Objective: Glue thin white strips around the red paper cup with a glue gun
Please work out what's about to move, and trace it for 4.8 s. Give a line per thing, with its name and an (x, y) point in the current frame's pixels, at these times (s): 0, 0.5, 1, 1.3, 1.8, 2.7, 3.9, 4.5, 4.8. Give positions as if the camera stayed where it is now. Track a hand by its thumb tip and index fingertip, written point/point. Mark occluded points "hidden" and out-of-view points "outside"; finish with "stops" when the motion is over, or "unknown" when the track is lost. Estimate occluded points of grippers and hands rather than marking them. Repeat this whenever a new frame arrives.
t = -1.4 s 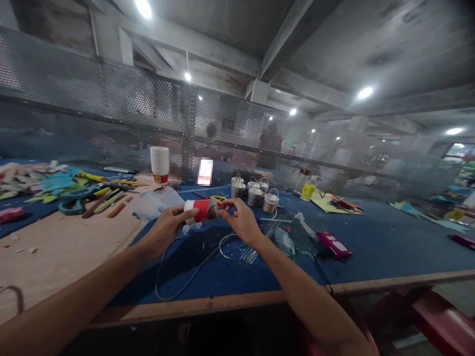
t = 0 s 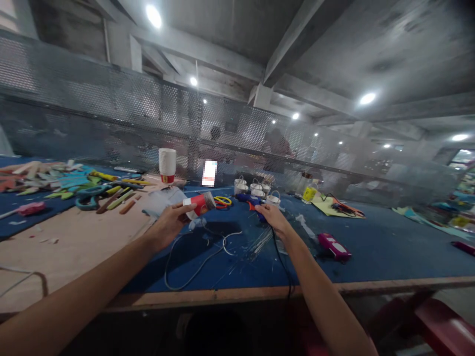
blue hot glue gun: (252, 201) (238, 201) (238, 208) (237, 210) (237, 210) (236, 212) stops
right hand: (254, 206)/(257, 216) (233, 211)/(232, 214) (229, 216)/(229, 214) (228, 217)/(229, 213) (229, 217)/(231, 212) (231, 219)/(233, 213) (230, 220)/(233, 217) stops

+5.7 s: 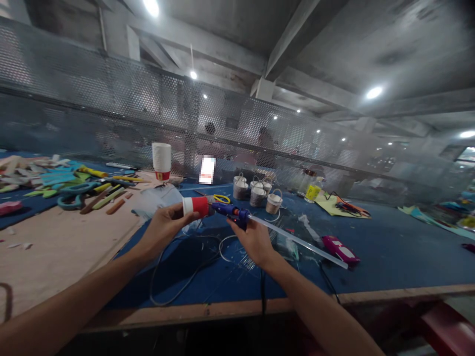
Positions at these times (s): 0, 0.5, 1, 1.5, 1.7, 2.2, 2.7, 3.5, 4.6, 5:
red and white paper cup: (198, 207) (201, 208) (198, 206) (198, 207) (198, 206) (194, 204) (202, 218) (205, 220) stops
blue hot glue gun: (234, 213) (244, 205) (251, 209) (246, 220) (244, 221) (247, 225) hidden hidden hidden hidden
left hand: (203, 212)/(204, 208) (205, 215)/(204, 210) (201, 211)/(203, 206) (200, 213)/(200, 208) (200, 211)/(200, 207) (199, 209)/(200, 204) (206, 218)/(207, 218) (207, 222)/(208, 221) (207, 223)/(208, 222) (206, 226)/(209, 220)
right hand: (229, 220)/(232, 216) (234, 210)/(237, 220) (241, 211)/(246, 222) (247, 221)/(259, 230) (247, 216)/(251, 219) (194, 229)/(197, 231) (212, 210)/(212, 210) (215, 208)/(218, 211) stops

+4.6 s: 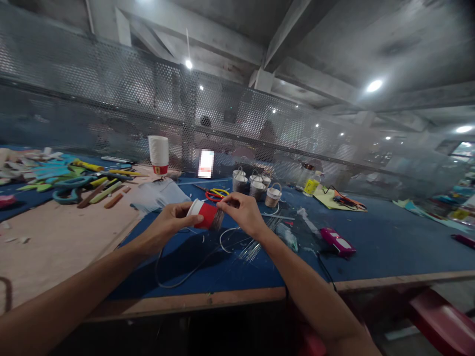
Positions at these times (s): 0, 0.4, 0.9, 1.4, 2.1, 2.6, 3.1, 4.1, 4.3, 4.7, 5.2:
red and white paper cup: (206, 215) (206, 215) (207, 215) (203, 205) (199, 206) (193, 196) stops
blue hot glue gun: hidden hidden hidden hidden hidden hidden (247, 214) (241, 197) (232, 198) (231, 204) (230, 204)
left hand: (207, 216)/(208, 215) (206, 219)/(209, 214) (205, 218)/(209, 213) (204, 211)/(206, 205) (203, 208)/(203, 206) (198, 203)/(198, 199) (196, 202)/(196, 199) (200, 202)/(200, 199) stops
right hand: (217, 204)/(220, 207) (217, 204)/(220, 207) (217, 205)/(219, 208) (221, 196)/(218, 207) (219, 201)/(218, 198) (227, 204)/(229, 208) (248, 220)/(257, 223) (229, 205)/(235, 220) (222, 202)/(225, 206) (224, 210)/(226, 204) (224, 210)/(228, 204)

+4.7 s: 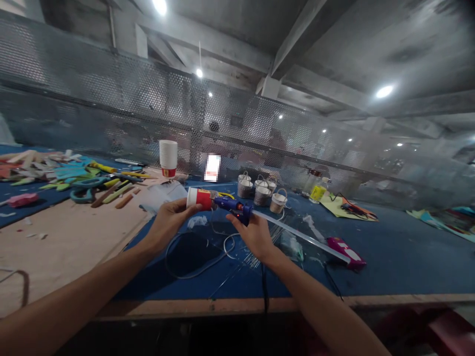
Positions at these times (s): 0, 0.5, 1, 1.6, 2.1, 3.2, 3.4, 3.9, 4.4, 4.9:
blue hot glue gun: (236, 209) (235, 209) (236, 209) (236, 209) (235, 210) (234, 212) (233, 212) (232, 213) (240, 205) (255, 206)
right hand: (229, 215)/(231, 209) (229, 215)/(232, 209) (229, 215)/(233, 209) (230, 216)/(233, 210) (230, 217)/(233, 210) (229, 220)/(233, 213) (227, 220)/(233, 214) (226, 221)/(233, 216) (232, 210)/(240, 223) (245, 208)/(251, 215)

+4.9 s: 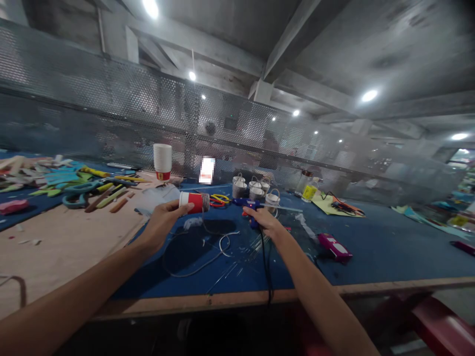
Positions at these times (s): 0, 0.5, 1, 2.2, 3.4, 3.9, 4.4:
red and white paper cup: (194, 203) (195, 203) (195, 203) (196, 201) (205, 213) stops
blue hot glue gun: (249, 206) (252, 209) (253, 208) (250, 219) stops
left hand: (199, 205)/(196, 206) (199, 206)/(197, 205) (198, 206)/(198, 206) (198, 205)/(198, 203) (209, 215)/(207, 218) stops
right hand: (240, 208)/(245, 215) (244, 212)/(249, 218) (246, 211)/(254, 219) (204, 220)/(204, 219) (218, 208)/(218, 211) stops

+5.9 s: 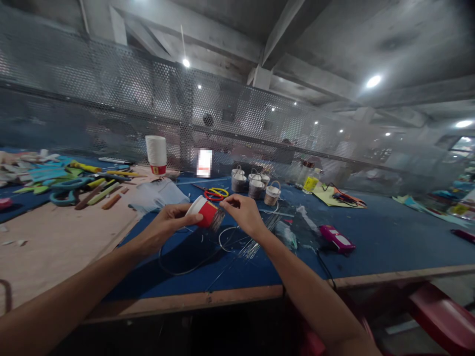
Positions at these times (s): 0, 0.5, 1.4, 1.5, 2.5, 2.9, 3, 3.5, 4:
red and white paper cup: (205, 213) (200, 203) (190, 198) (189, 196) (190, 198) (195, 198) stops
blue hot glue gun: (249, 214) (249, 214) (249, 214) (249, 211) (249, 189) (239, 190) (234, 190) (229, 203) (228, 206)
left hand: (205, 217)/(210, 214) (202, 208)/(205, 205) (194, 197)/(196, 195) (192, 196)/(194, 193) (192, 199)/(190, 199) (195, 201)/(194, 199) (195, 201)/(195, 199) stops
right hand: (220, 202)/(222, 206) (215, 204)/(218, 202) (210, 218)/(209, 219) (220, 212)/(221, 215) (247, 197)/(248, 201) (232, 205)/(235, 207) (227, 205)/(229, 207) (222, 212)/(225, 210) (223, 213)/(226, 209)

